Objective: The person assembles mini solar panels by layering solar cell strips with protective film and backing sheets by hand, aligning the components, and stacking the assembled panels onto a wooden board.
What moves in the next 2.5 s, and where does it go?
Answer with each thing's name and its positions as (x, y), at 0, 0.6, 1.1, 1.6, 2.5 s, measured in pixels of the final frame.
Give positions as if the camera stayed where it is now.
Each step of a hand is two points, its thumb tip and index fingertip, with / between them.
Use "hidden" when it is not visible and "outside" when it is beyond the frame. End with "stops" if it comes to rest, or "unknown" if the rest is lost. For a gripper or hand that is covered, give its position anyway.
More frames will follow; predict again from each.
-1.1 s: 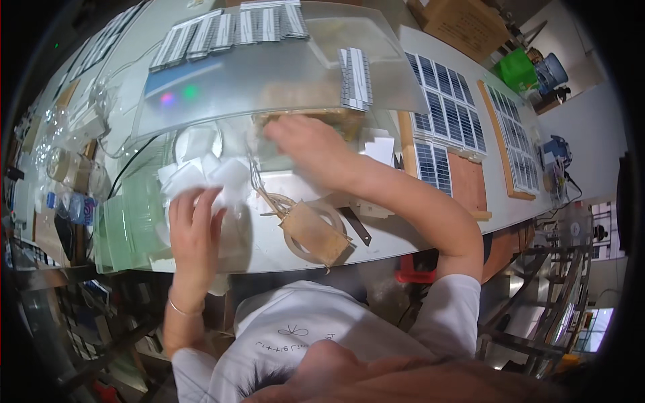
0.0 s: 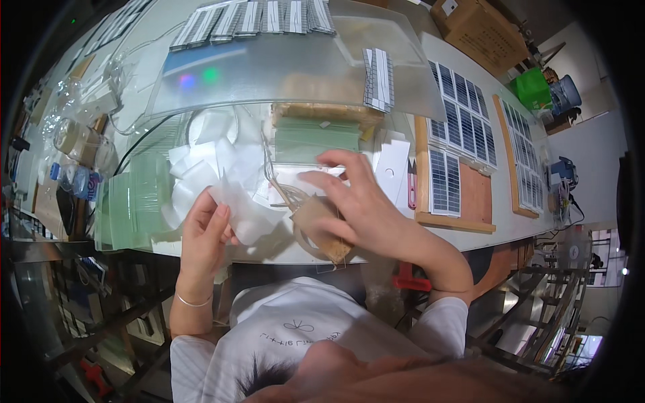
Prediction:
translucent white film sheet: (245, 213) (265, 218) (289, 224) (277, 248) (323, 292)
left hand: (223, 202)/(234, 191) (205, 214)/(193, 212) (266, 245)/(258, 214) (278, 267)/(274, 233) (204, 190)/(202, 171)
right hand: (317, 220)/(305, 177) (275, 215)/(278, 201) (284, 263)/(287, 254) (288, 278)/(296, 254) (335, 275)/(331, 266)

